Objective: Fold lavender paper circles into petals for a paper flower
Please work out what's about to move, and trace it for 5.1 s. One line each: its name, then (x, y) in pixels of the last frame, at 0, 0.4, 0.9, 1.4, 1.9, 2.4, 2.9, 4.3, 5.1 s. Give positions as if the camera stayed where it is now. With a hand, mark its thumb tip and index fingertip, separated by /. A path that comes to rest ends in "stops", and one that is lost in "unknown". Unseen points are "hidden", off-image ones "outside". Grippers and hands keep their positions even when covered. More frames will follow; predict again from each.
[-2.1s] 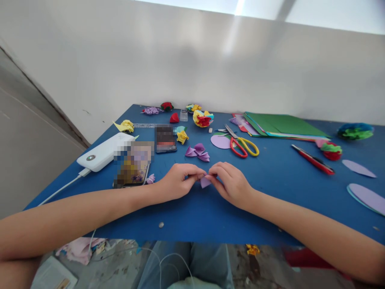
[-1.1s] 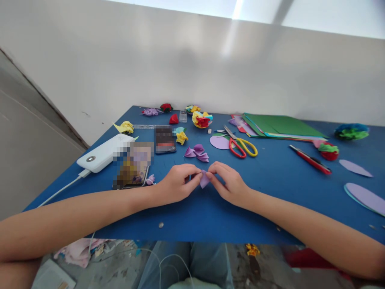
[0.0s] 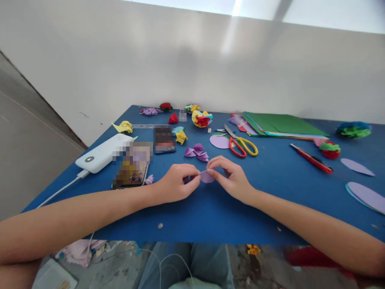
lavender paper circle: (206, 177) (206, 178) (206, 178) (205, 180) (205, 182) (207, 183) (206, 184) (206, 188) (206, 172)
left hand: (201, 177)/(200, 183) (201, 177)/(197, 185) (201, 178)/(200, 185) (203, 183)/(196, 190) (203, 182)/(199, 191) (204, 183)/(194, 192) (205, 187)/(199, 193) (206, 185)/(201, 193) (199, 169)/(205, 162)
right hand: (210, 171)/(209, 172) (207, 176)/(207, 175) (207, 175)/(206, 177) (205, 177)/(204, 179) (206, 178)/(205, 182) (208, 176)/(211, 182) (208, 181)/(214, 189) (210, 183)/(212, 189) (211, 172)/(216, 183)

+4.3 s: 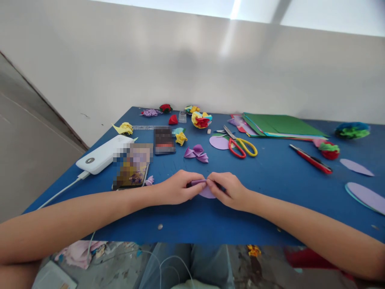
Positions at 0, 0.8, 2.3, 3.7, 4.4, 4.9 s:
lavender paper circle: (206, 189) (205, 173) (201, 176) (202, 181) (203, 183) (203, 184)
left hand: (206, 186)/(201, 194) (199, 170)/(204, 164) (202, 173)/(205, 175) (199, 175)/(203, 184) (202, 178)/(196, 187) (203, 179)/(195, 189)
right hand: (209, 184)/(211, 190) (210, 173)/(216, 184) (210, 180)/(208, 179) (210, 178)/(209, 179) (208, 178)/(207, 171) (209, 178)/(206, 178)

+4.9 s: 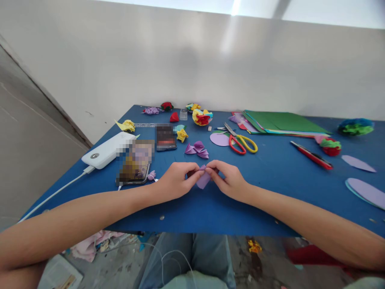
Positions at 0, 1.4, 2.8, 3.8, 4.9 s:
lavender paper circle: (203, 177) (205, 173) (203, 177) (202, 173) (199, 170)
left hand: (202, 172)/(196, 182) (201, 173)/(199, 180) (205, 181)/(199, 191) (204, 177)/(200, 182) (196, 163)/(197, 163)
right hand: (209, 172)/(206, 172) (209, 172)/(208, 169) (206, 176)/(206, 187) (206, 178)/(217, 190) (209, 183)/(206, 184)

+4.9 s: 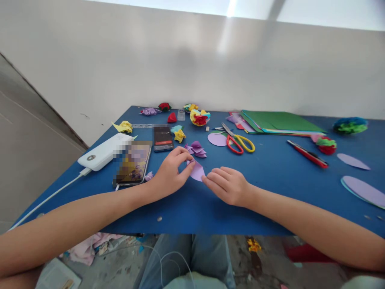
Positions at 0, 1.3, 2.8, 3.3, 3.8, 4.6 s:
lavender paper circle: (197, 171) (200, 177) (203, 184) (202, 184) (202, 179) (202, 172)
left hand: (193, 163)/(195, 164) (199, 174)/(201, 179) (204, 180)/(193, 189) (205, 183)/(199, 192) (202, 179)/(200, 189) (199, 176)/(195, 183)
right hand: (207, 183)/(204, 184) (205, 175)/(206, 176) (206, 177)/(212, 185) (205, 179)/(210, 187) (204, 175)/(208, 186) (203, 179)/(216, 194)

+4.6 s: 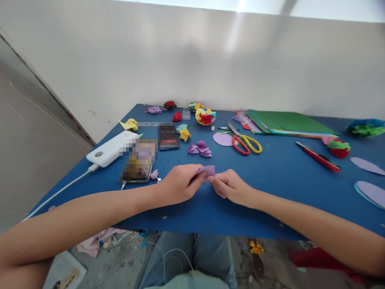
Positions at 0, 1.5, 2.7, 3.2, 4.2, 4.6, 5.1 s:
left hand: (205, 175)/(200, 182) (205, 171)/(200, 182) (206, 179)/(204, 186) (205, 179)/(204, 186) (210, 182)/(200, 192) (209, 180)/(204, 187) (203, 182)/(203, 191)
right hand: (208, 179)/(221, 194) (213, 173)/(210, 172) (209, 175)/(205, 173) (210, 174)/(206, 175) (210, 175)/(208, 179) (210, 175)/(213, 185) (209, 186)/(211, 193)

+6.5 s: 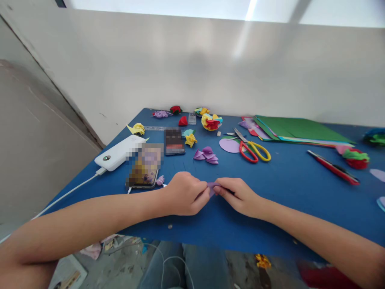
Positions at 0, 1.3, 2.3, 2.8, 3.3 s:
lavender paper circle: (212, 188) (153, 171) (208, 171) (209, 177) (211, 183)
left hand: (210, 189)/(200, 196) (220, 227)/(205, 221) (199, 176)/(201, 178) (203, 180)/(202, 183) (205, 182)/(201, 185)
right hand: (217, 189)/(219, 196) (157, 170)/(161, 176) (207, 176)/(207, 183) (207, 175)/(209, 183) (208, 175)/(212, 187)

